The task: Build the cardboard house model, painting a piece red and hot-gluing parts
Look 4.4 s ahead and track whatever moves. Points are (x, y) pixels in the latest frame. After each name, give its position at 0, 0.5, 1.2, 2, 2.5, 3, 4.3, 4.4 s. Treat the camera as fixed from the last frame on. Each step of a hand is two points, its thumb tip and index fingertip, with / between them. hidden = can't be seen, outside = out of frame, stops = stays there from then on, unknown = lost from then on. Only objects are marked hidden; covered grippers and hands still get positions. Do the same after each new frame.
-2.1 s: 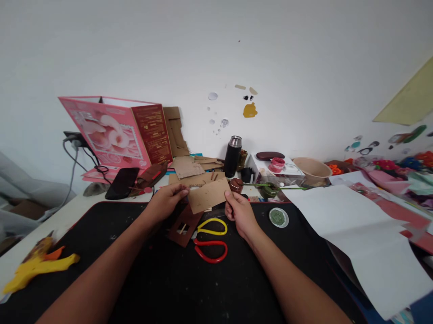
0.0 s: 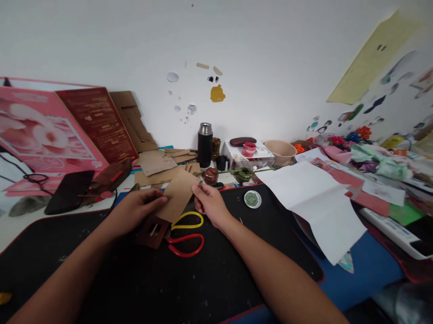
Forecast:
tan cardboard rectangle with print on one side: (177, 195) (178, 195) (172, 191) (176, 195) (175, 204) (177, 206) (178, 211) (177, 210)
right hand: (190, 185)/(195, 196) (186, 189)/(193, 202) (182, 193)/(189, 205) (184, 192)/(189, 202) (181, 193)/(189, 205) stops

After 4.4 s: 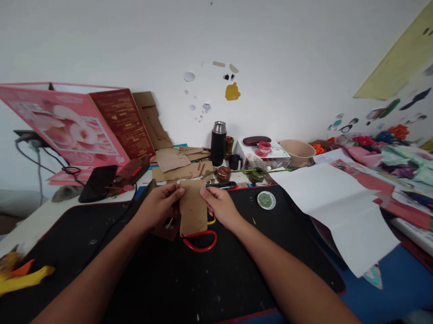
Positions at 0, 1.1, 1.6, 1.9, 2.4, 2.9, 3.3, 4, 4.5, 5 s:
tan cardboard rectangle with print on one side: (193, 206) (188, 199) (180, 188) (179, 188) (182, 180) (185, 181) (196, 180) (202, 178) (203, 179) (194, 177)
left hand: (191, 189)/(184, 196) (185, 186)/(178, 196) (177, 179)/(172, 190) (175, 178)/(170, 187) (174, 179)/(168, 180) unknown
right hand: (199, 189)/(206, 201) (196, 192)/(202, 204) (194, 193)/(200, 205) (191, 198)/(198, 209) (193, 196)/(195, 203) (200, 187)/(206, 200) (211, 175)/(213, 188) (200, 184)/(205, 196) (200, 185)/(206, 196) (195, 192)/(203, 203)

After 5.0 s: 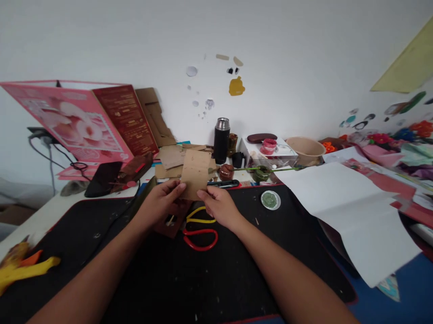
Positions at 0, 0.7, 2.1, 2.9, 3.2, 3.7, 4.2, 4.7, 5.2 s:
tan cardboard rectangle with print on one side: (195, 175) (193, 176) (194, 176) (193, 178) (194, 178) (193, 178) (193, 178) (194, 181) (204, 174)
left hand: (191, 185)/(188, 190) (188, 185)/(184, 192) (194, 191)/(192, 192) (194, 191)/(191, 193) (191, 188)/(190, 189) (191, 189)/(190, 190) (193, 191)/(190, 192) (192, 193)/(189, 195) (164, 178)/(166, 181)
right hand: (195, 190)/(204, 201) (194, 194)/(199, 203) (200, 186)/(205, 197) (198, 186)/(206, 199) (196, 189)/(204, 202) (196, 189)/(204, 202) (198, 188)/(207, 203) (199, 187)/(206, 200) (210, 179)/(216, 192)

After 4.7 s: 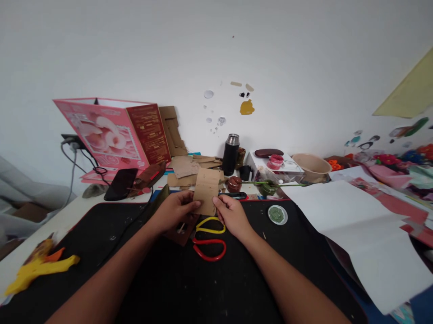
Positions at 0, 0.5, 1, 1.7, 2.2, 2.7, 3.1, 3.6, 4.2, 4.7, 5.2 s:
tan cardboard rectangle with print on one side: (206, 191) (215, 185) (213, 188) (208, 192) (208, 192) (207, 194) (206, 194) (205, 195) (205, 194) (193, 187) (210, 194)
left hand: (205, 202)/(201, 204) (179, 186)/(180, 190) (186, 204)/(186, 201) (190, 208)/(189, 196) (184, 206)/(184, 197) (192, 210)/(185, 198) (197, 216)/(191, 195) (190, 209)/(184, 194) (194, 195)/(195, 200) (191, 194)/(189, 200) (204, 208)/(213, 195)
right hand: (211, 197)/(216, 210) (221, 190)/(225, 203) (219, 192)/(224, 205) (214, 195)/(219, 209) (213, 196)/(218, 209) (212, 197)/(217, 210) (212, 198)/(217, 211) (211, 200)/(216, 212) (211, 199)/(216, 212) (211, 199)/(212, 206) (209, 200)/(211, 208)

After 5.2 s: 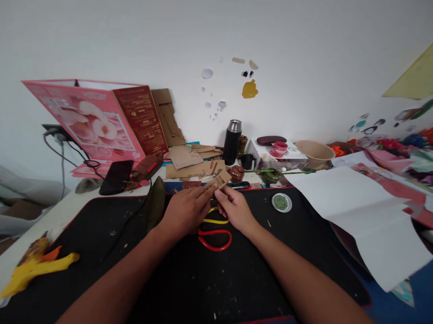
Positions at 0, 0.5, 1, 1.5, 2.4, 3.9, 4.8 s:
left hand: (208, 199)/(216, 186) (203, 190)/(207, 180) (209, 195)/(203, 206) (205, 186)/(202, 192) (203, 187)/(200, 194) stops
right hand: (214, 191)/(215, 199) (219, 185)/(223, 200) (220, 184)/(223, 198) (215, 188)/(219, 200) stops

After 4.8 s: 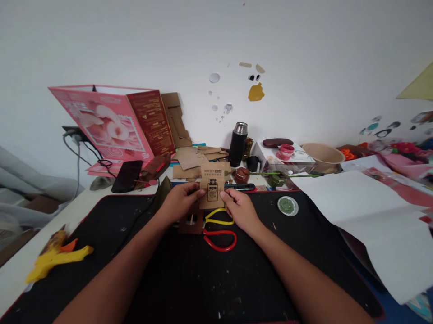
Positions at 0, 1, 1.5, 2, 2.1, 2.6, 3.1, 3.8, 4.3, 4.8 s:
tan cardboard rectangle with print on one side: (212, 185) (237, 166) (200, 190) (164, 167) (157, 163) (208, 189) (208, 191) (216, 189) (207, 200) (207, 173)
left hand: (209, 190)/(205, 197) (166, 163)/(169, 171) (204, 187)/(200, 189) unknown
right hand: (220, 192)/(225, 204) (242, 174)/(246, 188) (214, 198)/(215, 208) (250, 170)/(245, 180) (244, 173)/(239, 183) (226, 184)/(226, 194) (217, 194)/(220, 204) (222, 189)/(226, 200) (213, 201)/(217, 211) (220, 191)/(221, 201)

